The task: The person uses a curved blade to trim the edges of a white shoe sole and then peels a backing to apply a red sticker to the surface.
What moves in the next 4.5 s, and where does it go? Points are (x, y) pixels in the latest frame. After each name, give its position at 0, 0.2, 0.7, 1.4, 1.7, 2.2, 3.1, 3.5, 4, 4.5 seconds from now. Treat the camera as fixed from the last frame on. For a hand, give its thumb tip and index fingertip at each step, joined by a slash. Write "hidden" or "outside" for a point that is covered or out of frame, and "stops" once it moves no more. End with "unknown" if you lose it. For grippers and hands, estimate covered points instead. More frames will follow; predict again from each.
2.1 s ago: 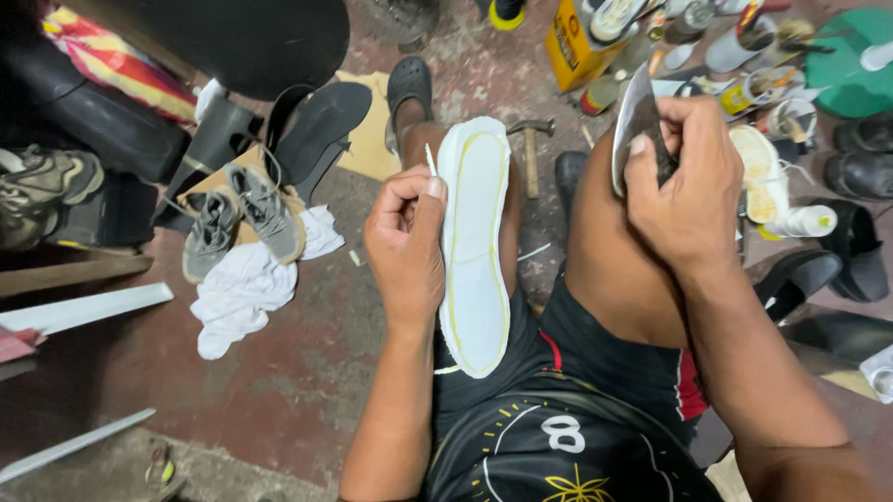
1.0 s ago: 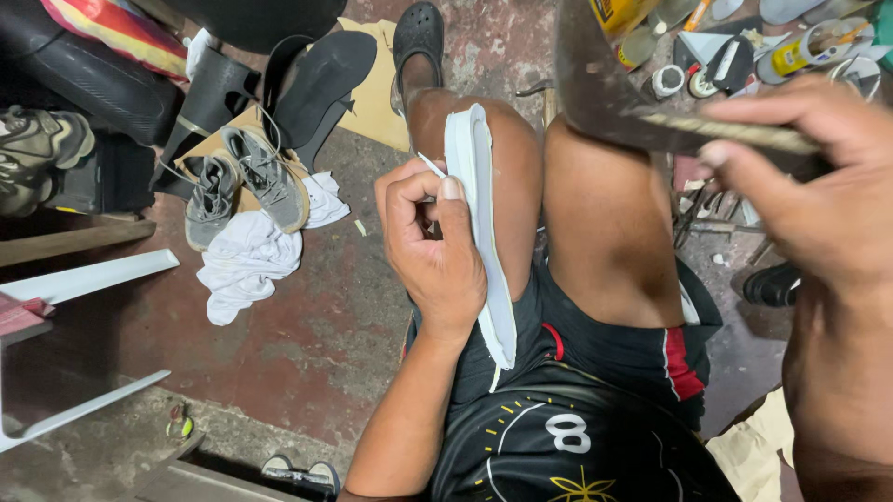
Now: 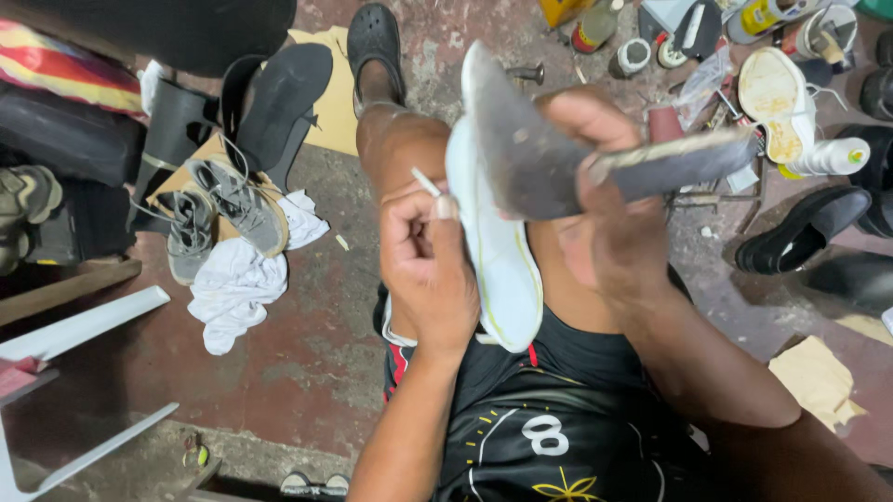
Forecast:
white shoe sole: (495, 244) (493, 243) (479, 229) (475, 227) (473, 224) (475, 225) (471, 201) (475, 190) stops
curved blade knife: (586, 170) (588, 181) (601, 171) (582, 209) (579, 183) (593, 202) (563, 205) (592, 236) (584, 234) (572, 234)
thin white trimming strip: (427, 183) (428, 187) (425, 196) (419, 199) (422, 206) (417, 216) (410, 225) (406, 224) (403, 227) (401, 234)
left hand: (445, 203)/(442, 205) (448, 204)/(444, 208) (443, 202)/(437, 203) (438, 207)/(436, 208) (442, 213)/(434, 216) (436, 224)/(425, 224) (419, 231)/(411, 234) (411, 229)/(406, 231) (407, 229)/(404, 237) (401, 234)/(395, 236)
right hand: (591, 156)/(567, 106) (562, 180)/(545, 129) (561, 167)/(552, 150) (528, 206)/(525, 178) (526, 186)/(522, 157) (532, 205)/(527, 175) (506, 209)/(498, 179) (528, 239)/(520, 209) (519, 239)/(510, 208) (508, 235)/(500, 205)

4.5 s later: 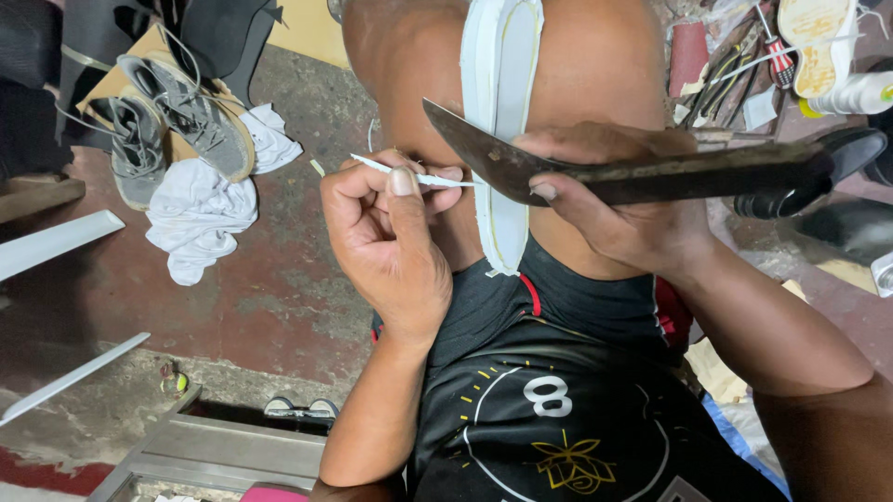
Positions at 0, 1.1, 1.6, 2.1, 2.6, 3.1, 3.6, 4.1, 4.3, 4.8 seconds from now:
white shoe sole: (500, 123) (501, 123) (496, 121) (498, 133) (486, 116) (479, 144) (474, 138) (483, 134) (481, 133) (486, 125)
curved blade knife: (614, 181) (635, 207) (625, 197) (691, 165) (708, 180) (660, 218) (616, 233) (614, 241) (654, 225) (620, 173)
thin white trimming strip: (402, 174) (396, 173) (391, 178) (396, 193) (441, 180) (417, 172) (414, 174) (423, 183) (417, 171) (422, 190)
left hand: (402, 174)/(394, 176) (386, 172)/(378, 174) (379, 174)/(373, 182) (376, 170)/(368, 162) (486, 205)/(457, 156) (462, 204)/(436, 173) (437, 184)/(430, 183) (444, 183)/(432, 189) (446, 182)/(422, 160) (451, 202)/(420, 175)
right hand: (533, 180)/(526, 141) (565, 210)/(553, 181) (554, 203)/(540, 171) (657, 162)/(639, 118) (671, 180)/(674, 124) (598, 214)/(601, 152) (559, 234)/(554, 172) (561, 236)/(559, 179) (588, 217)/(583, 169) (546, 181)/(527, 162)

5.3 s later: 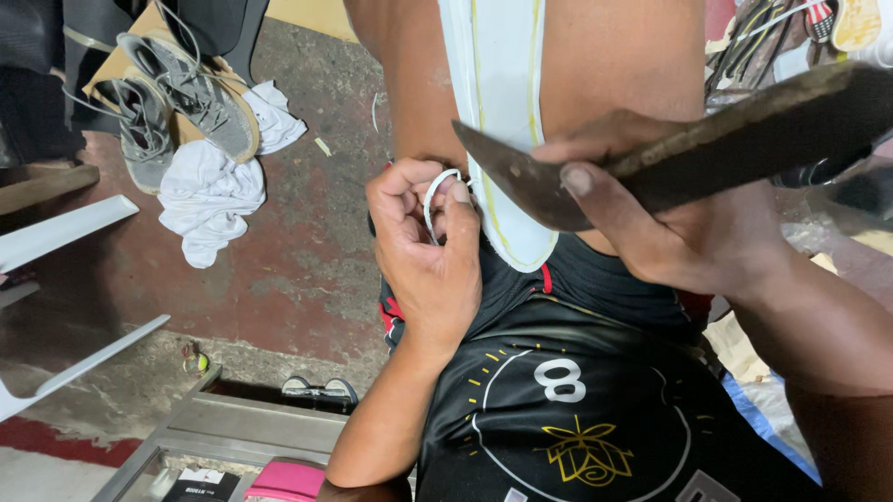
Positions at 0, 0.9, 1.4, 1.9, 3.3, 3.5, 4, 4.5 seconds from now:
white shoe sole: (498, 105) (512, 97) (521, 78) (512, 96) (511, 103) (512, 104) (519, 110) (523, 111)
curved blade knife: (656, 165) (660, 154) (676, 148) (682, 173) (661, 180) (668, 182) (651, 173) (672, 186)
thin white trimming strip: (433, 188) (433, 183) (438, 170) (459, 200) (452, 222) (449, 222) (454, 230) (449, 232)
left hand: (459, 191)/(429, 167) (463, 192)/(462, 156) (474, 170)/(468, 141) (478, 192)/(469, 163) (471, 209)/(457, 198) (468, 211)/(455, 197) (474, 219)/(461, 206) (468, 222)/(453, 209)
right hand: (567, 180)/(551, 163) (581, 156)/(560, 135) (605, 145)/(589, 114) (623, 179)/(612, 159) (583, 194)/(571, 165) (590, 197)/(581, 169) (583, 188)/(570, 160) (601, 209)/(595, 184)

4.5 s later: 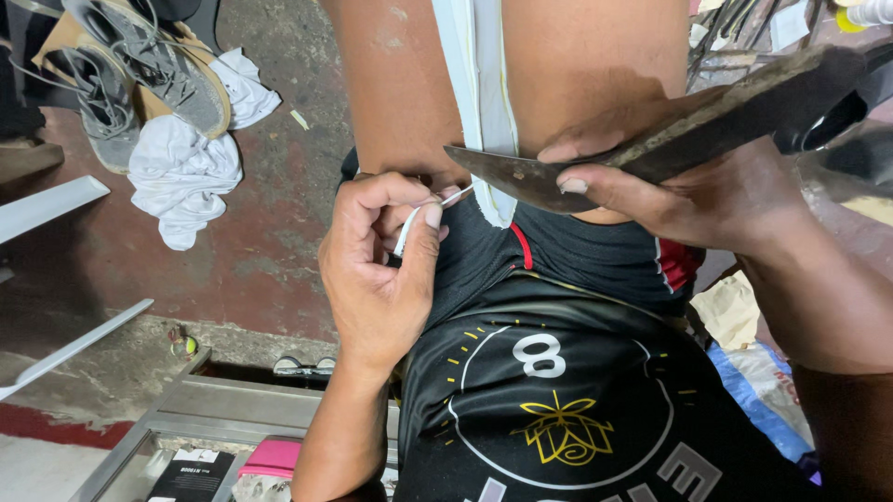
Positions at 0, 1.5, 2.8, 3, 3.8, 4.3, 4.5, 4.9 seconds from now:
white shoe sole: (480, 84) (448, 70) outside outside outside outside outside outside
curved blade knife: (642, 156) (728, 65) (607, 96) outside (475, 83) (502, 99) (506, 97) (547, 15)
left hand: (432, 207)/(414, 194) (428, 38)/outside outside outside outside outside outside outside
right hand: (570, 185)/(563, 158) (779, 41)/(714, 41) (578, 76)/(541, 39) outside (362, 95)/(348, 30) (399, 115)/(394, 78) (411, 119)/(406, 84) (505, 38)/outside

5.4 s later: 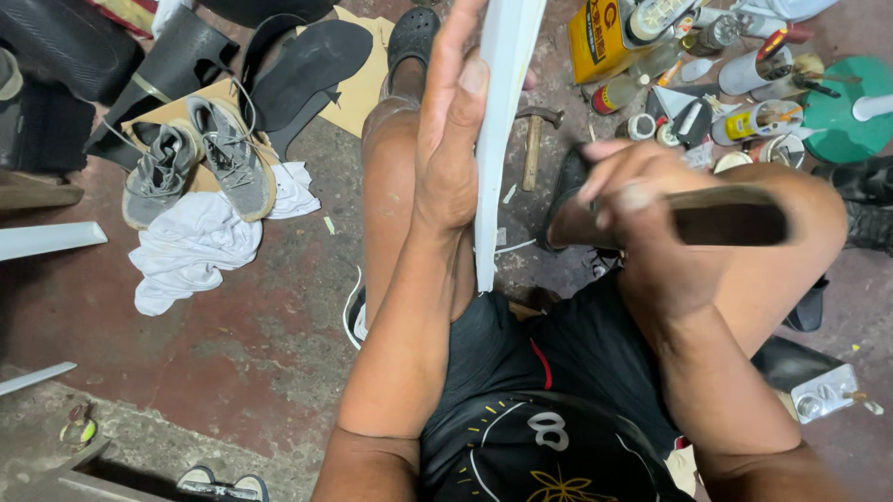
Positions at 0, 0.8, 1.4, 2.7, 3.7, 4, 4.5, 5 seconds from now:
white shoe sole: (497, 119) (456, 115) (479, 134) (498, 138) (491, 146) (486, 157) (517, 155) (512, 160)
curved blade knife: (684, 216) (569, 216) (553, 205) (516, 228) (558, 215) (607, 193) (609, 211) (572, 216)
left hand: (475, 74)/(484, 2) (413, 66)/(407, 12) (440, 68)/(482, 41) (465, 78)/(452, 53) (462, 83)/(473, 57) (450, 80)/(515, 83) (496, 71)/(574, 103) (494, 69)/(587, 122)
right hand: (629, 190)/(620, 218) (511, 229)/(513, 224) (507, 224)/(505, 224) (521, 225)/(525, 214) (516, 228)/(526, 223) (570, 201)/(555, 221) (641, 176)/(576, 186) (551, 205)/(541, 208)

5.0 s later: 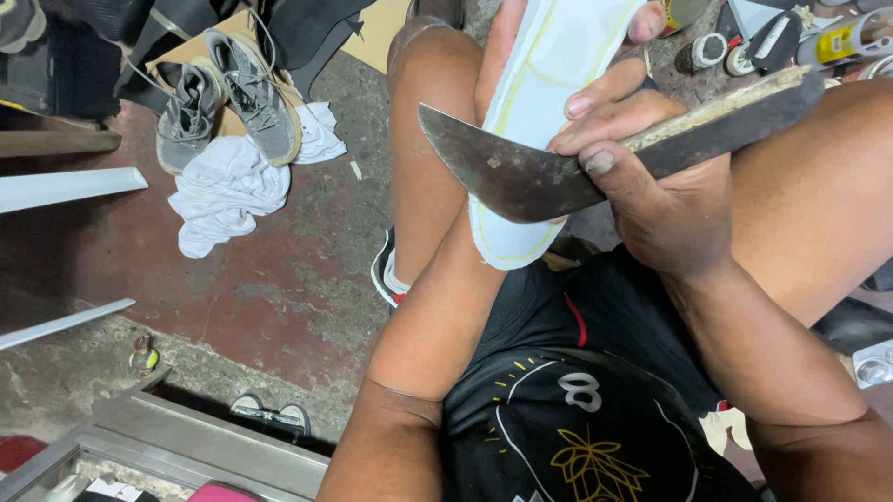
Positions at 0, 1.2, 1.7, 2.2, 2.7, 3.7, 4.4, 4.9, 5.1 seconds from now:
white shoe sole: (541, 95) (539, 102) (503, 73) (500, 66) (512, 26) (522, 100) (555, 80) (579, 99) (578, 117)
curved blade knife: (614, 160) (726, 154) (649, 166) (590, 177) (674, 92) outside outside outside (834, 114)
left hand: outside/(637, 37) outside/(627, 28) outside outside (464, 2)/outside (489, 29)/(530, 6) outside outside outside
right hand: (588, 147)/(576, 151) (788, 70)/(707, 133) (569, 196)/(567, 168) (553, 181)/(563, 176) (617, 122)/(619, 125) outside outside outside outside

